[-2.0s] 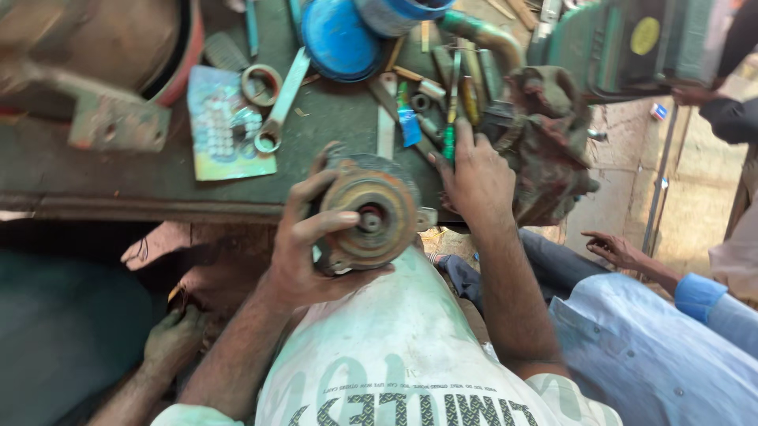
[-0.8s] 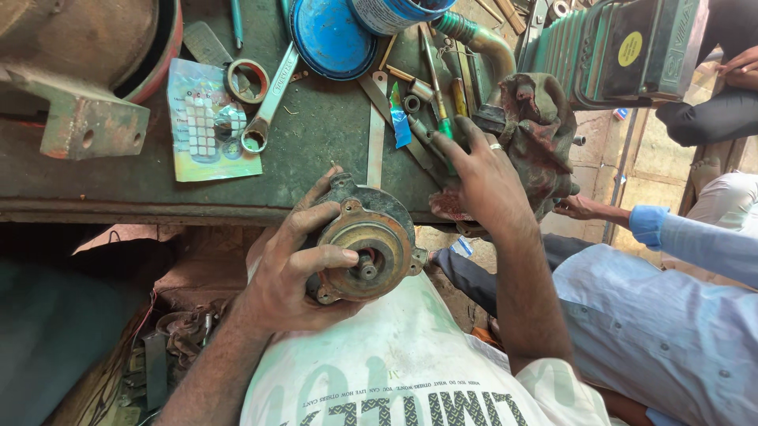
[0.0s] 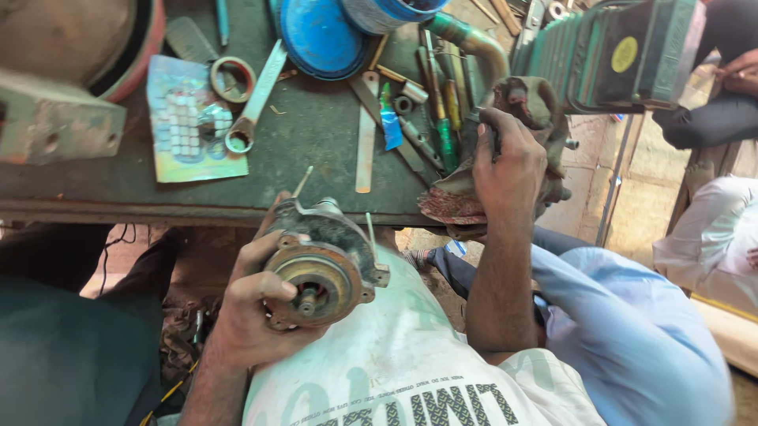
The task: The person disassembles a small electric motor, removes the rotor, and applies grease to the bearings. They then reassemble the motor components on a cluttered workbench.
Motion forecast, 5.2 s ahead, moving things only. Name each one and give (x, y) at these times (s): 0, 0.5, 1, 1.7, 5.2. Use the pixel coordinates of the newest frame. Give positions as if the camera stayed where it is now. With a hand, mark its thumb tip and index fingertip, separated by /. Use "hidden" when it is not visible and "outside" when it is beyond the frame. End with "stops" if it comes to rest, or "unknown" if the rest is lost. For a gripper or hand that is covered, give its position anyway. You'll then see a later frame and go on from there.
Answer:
motor rotor assembly with end housing: (317, 266) (336, 261) (334, 259) (332, 258) hidden
left hand: (338, 313)/(288, 281) (352, 301)/(311, 273) (350, 302)/(314, 266) (349, 301)/(309, 267) unknown
right hand: (483, 123)/(486, 107) (452, 150)/(460, 127) (425, 157)/(442, 127) (453, 208)/(457, 185) outside

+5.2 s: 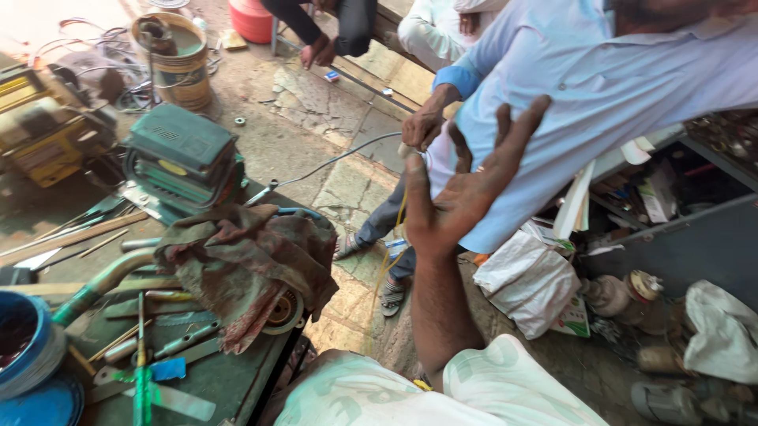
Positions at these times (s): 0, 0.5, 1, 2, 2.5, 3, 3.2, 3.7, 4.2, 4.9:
blue grease tub: (21, 343) (21, 343) (21, 343) outside outside (34, 226) (40, 246) stops
round blue lid: (41, 405) (41, 405) (41, 405) (41, 405) (41, 405) (41, 405) (41, 405) (7, 417) (18, 199) (42, 229)

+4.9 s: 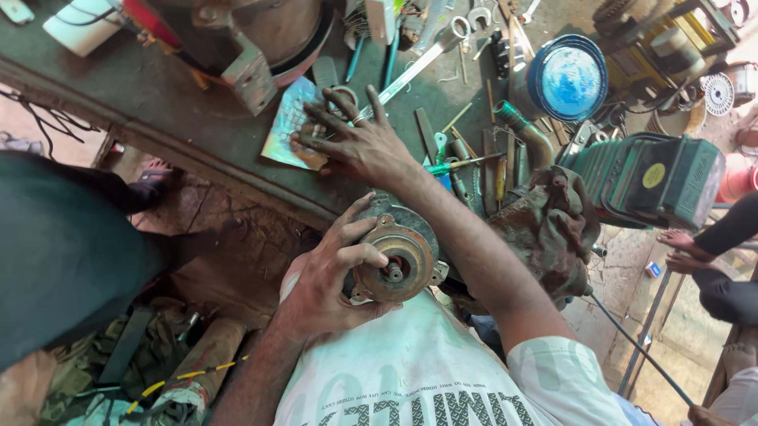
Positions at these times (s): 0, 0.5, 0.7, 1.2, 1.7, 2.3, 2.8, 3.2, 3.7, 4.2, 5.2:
motor rotor assembly with end housing: (394, 257) (391, 256) (396, 259) (398, 256) (387, 243) (369, 212) (392, 216) (387, 240) (411, 253) (435, 247) (420, 238)
brown tape roll: (342, 99) (380, 109) (374, 91) (353, 81) stops
short steel socket: (459, 150) (459, 150) (459, 150) (459, 150) (459, 150) (459, 150) (453, 149) (447, 148) (494, 232) (463, 259) (434, 248)
left hand: (400, 308)/(381, 256) (398, 307)/(379, 257) (400, 309)/(384, 257) (398, 307)/(388, 253) (380, 296)/(375, 234) (349, 271)/(359, 193) (371, 274)/(381, 195) (375, 290)/(386, 218) (400, 303)/(413, 229) (424, 302)/(441, 231) (408, 295)/(419, 219)
right hand: (327, 172)/(301, 135) (354, 116)/(355, 109) (326, 141)/(317, 116) (315, 131)/(315, 113) (384, 130)/(391, 103) (459, 188)/(467, 174) (443, 148)/(462, 137) (442, 165)/(460, 146) (472, 242)/(501, 217) (461, 272)/(477, 243) (530, 277)/(498, 173)

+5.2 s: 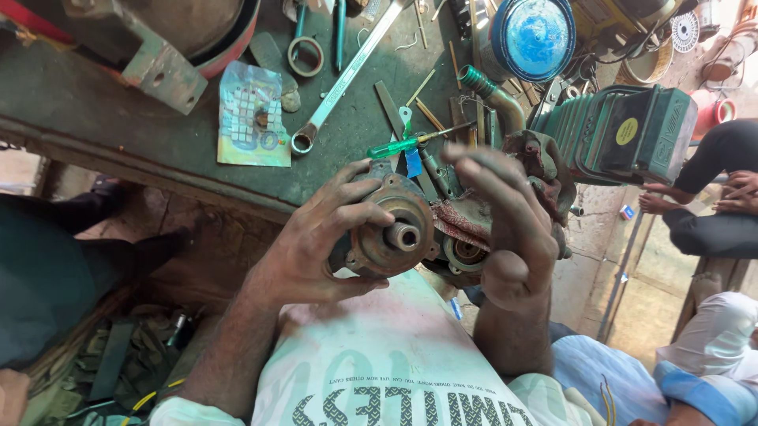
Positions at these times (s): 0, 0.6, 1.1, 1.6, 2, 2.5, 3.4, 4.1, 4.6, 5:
motor rotor assembly with end housing: (391, 227) (352, 223) (379, 211) (346, 212) (353, 213) (377, 208) (380, 213) (385, 210) (386, 224) (401, 221)
short steel socket: (405, 237) (396, 219) (388, 206) (340, 205) (337, 212) (388, 219) hidden hidden (373, 226) (390, 225)
tubular steel box spanner: (436, 175) (436, 175) (436, 175) (436, 175) (458, 168) (407, 208) (393, 226) (365, 238) (428, 171) (410, 187)
left hand: (386, 284)/(386, 210) (392, 273)/(375, 160) (378, 268)/(349, 157) (360, 269)/(349, 184) (371, 234)/(360, 189) (403, 236)/(398, 188) (396, 239)/(398, 199) (407, 241)/(409, 194) (398, 238)/(396, 196) (415, 252)/(409, 192)
right hand: (499, 267)/(460, 157) (320, 256)/(307, 88) (383, 203)/(376, 95) (428, 184)/(441, 174) (458, 178)/(453, 162) (447, 226)/(442, 188) (444, 232)/(423, 195) (426, 249)/(398, 209) (459, 193)/(457, 168) (449, 215)/(463, 174)

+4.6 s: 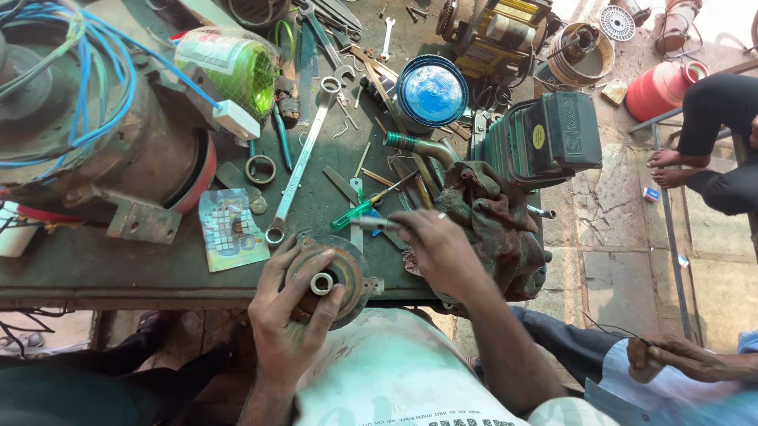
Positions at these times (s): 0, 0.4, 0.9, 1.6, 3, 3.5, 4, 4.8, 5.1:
motor rotor assembly with end housing: (328, 279) (340, 272) (337, 281) (332, 286) (298, 333) (315, 313) (309, 319) (277, 323) (306, 309)
short steel socket: (321, 284) (335, 280) (434, 213) (405, 232) (394, 202) stops
tubular steel box spanner: (379, 224) (377, 242) stops
left hand: (343, 287)/(329, 254) (364, 295)/(336, 248) (375, 306)/(330, 247) (374, 320)/(328, 255) (338, 369)/(279, 325) (213, 368)/(232, 293) (192, 375)/(213, 313) (259, 372)/(218, 318) (345, 326)/(297, 305)
right hand: (403, 234)/(394, 214) (384, 255)/(379, 219) (422, 221)/(430, 196) (397, 229)/(390, 209) (407, 300)/(397, 278) (392, 345)/(393, 275) (414, 297)/(415, 286) (469, 257)/(438, 296) (454, 273)/(428, 300)

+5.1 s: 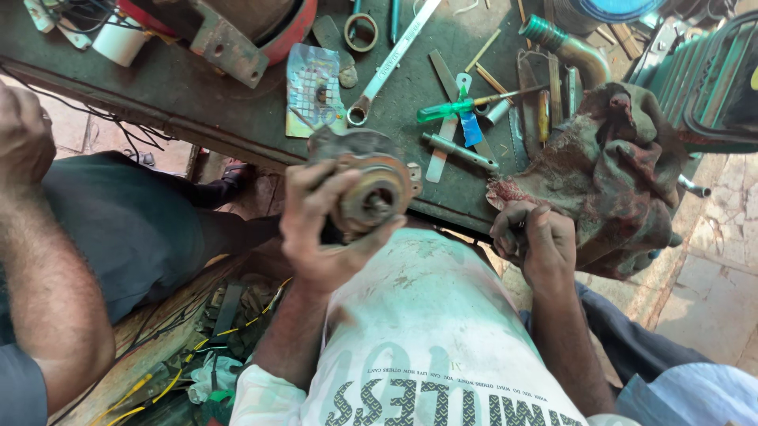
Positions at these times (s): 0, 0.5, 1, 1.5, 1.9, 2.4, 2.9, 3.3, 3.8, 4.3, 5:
motor rotor assembly with end housing: (361, 187) (367, 180) (373, 184) (406, 179) (392, 145) (358, 145) (341, 143) stops
colourful printed plastic packet: (314, 90) (314, 90) (314, 90) (314, 90) (314, 90) (314, 90) (314, 83) (317, 87) (265, 145) (325, 203) (318, 189)
left hand: (398, 221)/(353, 178) (443, 210)/(439, 184) (445, 221)/(454, 210) (452, 213)/(453, 205) (444, 194)/(443, 183) (384, 192)/(373, 175) (312, 94)/(258, 65) (329, 88)/(301, 78) (267, 144)/(262, 126) (323, 202)/(318, 185) (281, 187)/(300, 168)
right hand: (546, 209)/(498, 230) (478, 191)/(472, 150) (432, 158)/(427, 143) (440, 150)/(443, 130) (423, 134)/(426, 120) (397, 148)/(403, 129) (428, 160)/(444, 124) (473, 174)/(488, 144) (425, 176)/(437, 138) (342, 210)/(329, 179) (355, 231)/(355, 180)

